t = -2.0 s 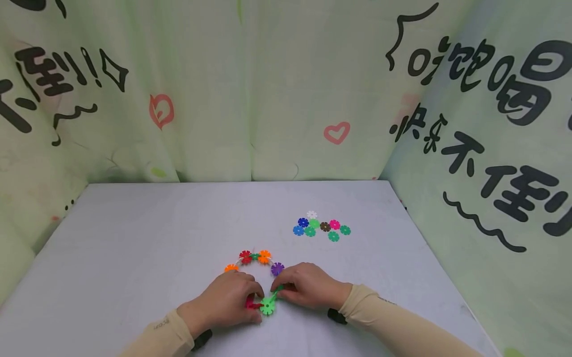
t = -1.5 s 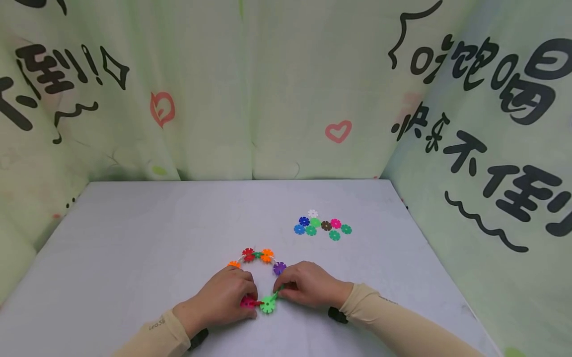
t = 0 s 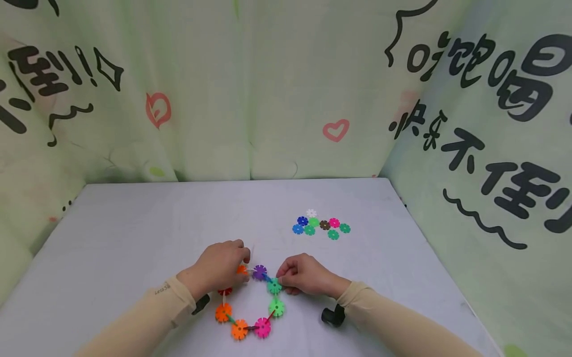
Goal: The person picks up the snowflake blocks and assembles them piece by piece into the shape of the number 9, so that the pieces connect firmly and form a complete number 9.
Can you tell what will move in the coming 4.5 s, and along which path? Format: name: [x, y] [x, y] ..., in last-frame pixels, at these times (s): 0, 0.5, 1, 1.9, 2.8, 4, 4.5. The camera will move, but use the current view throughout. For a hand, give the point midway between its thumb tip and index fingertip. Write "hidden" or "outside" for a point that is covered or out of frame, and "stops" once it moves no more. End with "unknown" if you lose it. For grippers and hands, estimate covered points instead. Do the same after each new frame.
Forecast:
teal green snowflake block: [309, 229] [309, 229] [309, 230] [302, 243] [270, 269] stops
left hand: [254, 272] [258, 273] [258, 273] [263, 274] stops
right hand: [287, 279] [315, 249] [317, 232] [310, 243] [282, 268] [283, 269] [336, 243]

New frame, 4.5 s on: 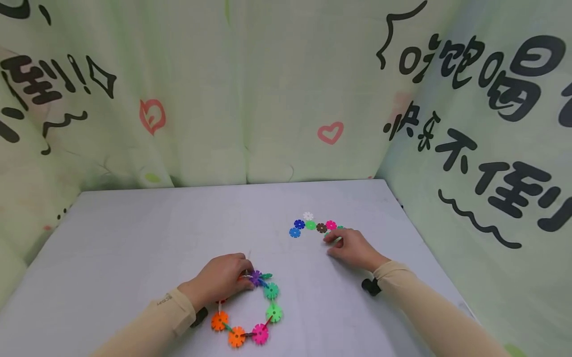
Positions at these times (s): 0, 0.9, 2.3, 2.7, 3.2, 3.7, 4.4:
teal green snowflake block: [330, 237] [331, 238] [279, 274] [276, 275] stops
right hand: [332, 246] [341, 238] [289, 270] [286, 270] [286, 270] [285, 270] [291, 267]

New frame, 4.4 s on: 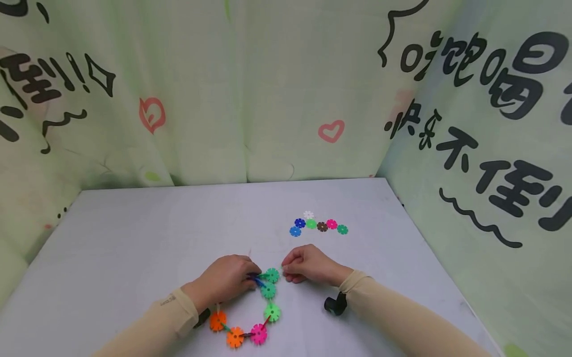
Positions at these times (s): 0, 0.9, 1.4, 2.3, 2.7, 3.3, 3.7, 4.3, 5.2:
light blue snowflake block: [295, 231] [295, 231] [296, 239] [283, 272] [282, 271] [280, 272] [278, 271] stops
right hand: [292, 266] [302, 231] [305, 237] [294, 270] [293, 269] [292, 271] [291, 271] stops

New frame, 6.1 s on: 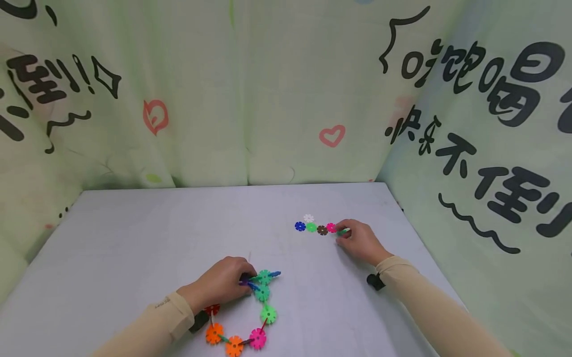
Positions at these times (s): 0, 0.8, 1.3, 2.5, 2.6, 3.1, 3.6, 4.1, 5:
teal green snowflake block: [342, 232] [340, 236] [311, 257] [287, 272] stops
left hand: [262, 283] [264, 281] [265, 279] [264, 277] [264, 278] [265, 276] [265, 276] [264, 273] [275, 266]
right hand: [342, 234] [347, 234] [320, 256] [295, 269] [295, 269] [292, 269] [293, 267] stops

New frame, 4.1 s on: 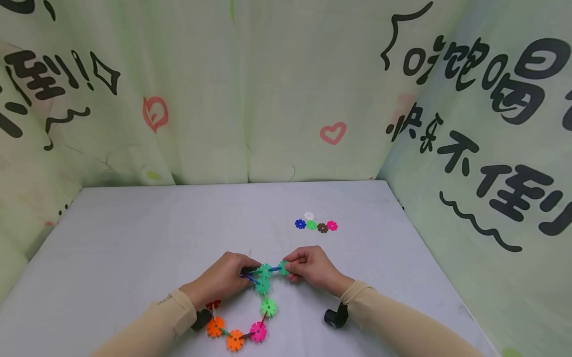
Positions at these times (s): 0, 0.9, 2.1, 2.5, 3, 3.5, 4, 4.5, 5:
pink snowflake block: [333, 225] [333, 225] [333, 225] [333, 225] [333, 225] [333, 225] [336, 227] [312, 253] [291, 265]
left hand: [265, 271] [276, 265] [279, 269] [280, 267] [281, 268] [281, 269] [281, 270] [280, 268] [281, 263]
right hand: [293, 264] [292, 261] [290, 258] [293, 257] [334, 235] [340, 224] [343, 228] [322, 253] [300, 267]

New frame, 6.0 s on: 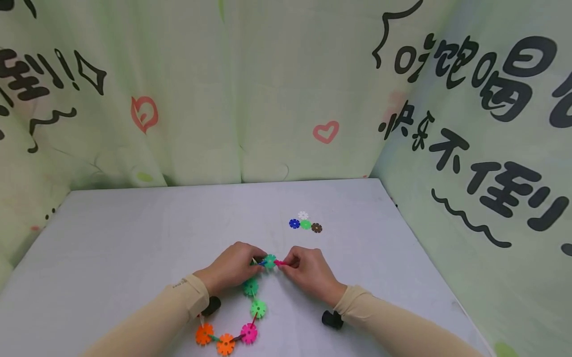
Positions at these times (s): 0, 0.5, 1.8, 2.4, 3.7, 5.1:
brown snowflake block: [316, 227] [316, 227] [316, 227] [316, 227] [313, 240] [285, 263]
right hand: [289, 265] [290, 264] [287, 264] [296, 258] [321, 238] [294, 263]

